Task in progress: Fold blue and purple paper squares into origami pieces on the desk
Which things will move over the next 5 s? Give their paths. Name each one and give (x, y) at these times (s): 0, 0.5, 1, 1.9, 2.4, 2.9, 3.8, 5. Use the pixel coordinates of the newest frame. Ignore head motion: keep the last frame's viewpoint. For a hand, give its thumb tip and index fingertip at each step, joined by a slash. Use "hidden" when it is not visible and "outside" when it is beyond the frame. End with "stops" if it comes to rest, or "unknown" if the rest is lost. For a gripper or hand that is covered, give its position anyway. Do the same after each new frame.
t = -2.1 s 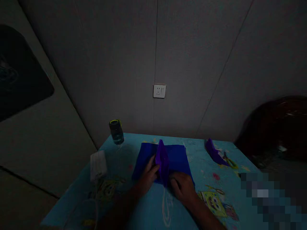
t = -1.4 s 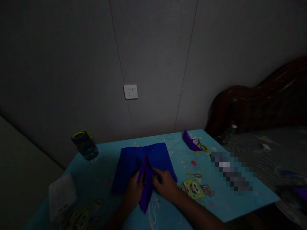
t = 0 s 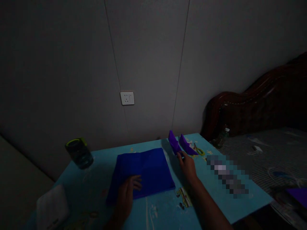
blue paper sheet: (142, 173) (142, 173) (140, 175) (140, 176) (139, 176) (131, 185) (144, 184) (146, 175)
left hand: (131, 177)/(140, 177) (128, 178)/(135, 180) (121, 174)/(120, 168) (124, 171)/(124, 168) (127, 174)/(122, 168) (132, 176)/(133, 168) (117, 172)/(130, 170) (131, 176)/(130, 165)
right hand: (178, 154)/(177, 153) (183, 154)/(185, 153) (167, 163)/(168, 164) (165, 166)/(164, 159) (170, 156)/(161, 163) (149, 191)/(143, 181) (164, 162)/(163, 154) (165, 162)/(164, 157)

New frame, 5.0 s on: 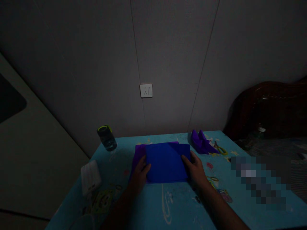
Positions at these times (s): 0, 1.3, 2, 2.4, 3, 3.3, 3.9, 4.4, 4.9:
blue paper sheet: (167, 163) (157, 158) (162, 177) (158, 181) (156, 174) (159, 173) stops
left hand: (150, 163)/(148, 154) (157, 173)/(160, 167) (154, 166)/(155, 158) (155, 167)/(156, 160) (154, 163)/(155, 159) (156, 172)/(159, 170) (156, 183)/(160, 176) (153, 183)/(158, 178) (154, 175)/(157, 173)
right hand: (183, 155)/(182, 151) (166, 167)/(166, 167) (176, 159)/(173, 157) (169, 173)/(162, 166) (165, 183)/(158, 169) (164, 181)/(160, 170) (166, 179)/(162, 176) (169, 182)/(166, 177) (170, 172)/(166, 170)

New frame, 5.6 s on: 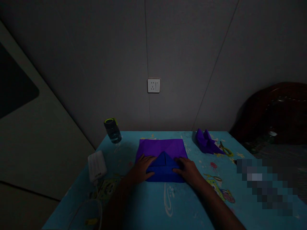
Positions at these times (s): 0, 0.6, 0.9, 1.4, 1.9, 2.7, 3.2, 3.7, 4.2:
blue paper sheet: (164, 167) (166, 163) (166, 155) stops
left hand: (153, 174)/(157, 158) (153, 168)/(155, 155) (152, 157)/(152, 151) (154, 159)/(155, 153) (151, 157)/(153, 155) (148, 152)/(148, 150) (153, 155)/(153, 151) (152, 156)/(152, 156) (150, 157)/(152, 152)
right hand: (175, 168)/(174, 161) (177, 164)/(178, 161) (183, 157)/(183, 147) (184, 153)/(185, 152) (183, 155)/(179, 151) (182, 156)/(180, 160) (185, 154)/(181, 155) stops

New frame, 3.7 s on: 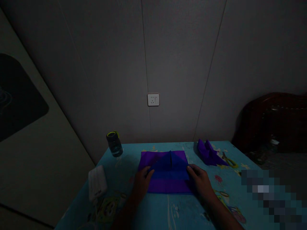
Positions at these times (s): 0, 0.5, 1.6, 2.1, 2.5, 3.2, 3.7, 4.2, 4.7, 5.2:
left hand: (153, 169)/(154, 170) (152, 171)/(154, 166) (151, 171)/(153, 166) (154, 173)/(158, 171) (153, 169)/(156, 166) (154, 172)/(158, 166) (156, 171)/(156, 162) (152, 167)/(149, 166) (153, 167)/(153, 167) (151, 166)/(152, 163)

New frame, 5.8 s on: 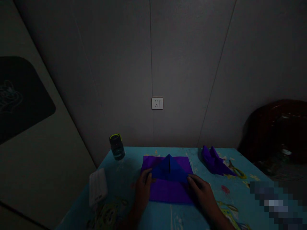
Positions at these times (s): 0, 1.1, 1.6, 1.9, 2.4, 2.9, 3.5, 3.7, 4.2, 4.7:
blue paper sheet: (169, 170) (170, 168) (172, 168) (174, 168) (176, 170) (173, 169) stops
left hand: (152, 172)/(152, 170) (152, 173)/(151, 169) (152, 173)/(150, 171) (152, 173)/(153, 173) (153, 174)/(156, 183) (152, 173)/(151, 167) (155, 176)/(153, 171) (156, 177)/(154, 171) (155, 178)/(155, 175) (162, 183)/(162, 179)
right hand: (188, 178)/(185, 177) (190, 175)/(188, 168) (191, 175)/(191, 175) (193, 174)/(192, 173) (194, 175)/(194, 173) (193, 175)/(193, 174) (192, 174)/(193, 176) (193, 174)/(192, 173) (193, 178)/(191, 174) (182, 188)/(180, 184)

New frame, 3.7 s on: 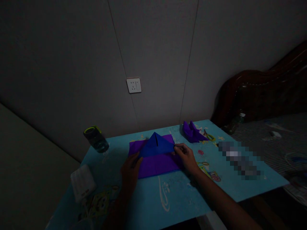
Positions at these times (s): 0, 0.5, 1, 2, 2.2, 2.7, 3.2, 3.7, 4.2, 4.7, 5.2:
blue paper sheet: (156, 146) (157, 148) (156, 147) (150, 155) (158, 150) (156, 152) (153, 154) (156, 158) (162, 164) (154, 156) (152, 156)
left hand: (142, 158)/(140, 153) (140, 159)/(141, 156) (148, 161)/(148, 158) (153, 163)/(153, 159) (156, 166)/(157, 154) (153, 161)/(151, 158) (151, 159)/(150, 155) (154, 162)/(154, 163) (162, 171)/(161, 173) (153, 160)/(154, 167) unknown
right hand: (174, 147)/(174, 147) (175, 150)/(173, 148) (166, 161)/(164, 158) (156, 172)/(155, 154) (159, 162)/(157, 152) (159, 160)/(166, 166) (159, 161)/(160, 171) (164, 156)/(157, 159) (167, 153)/(163, 158) (164, 157)/(162, 146) (163, 164)/(159, 155)

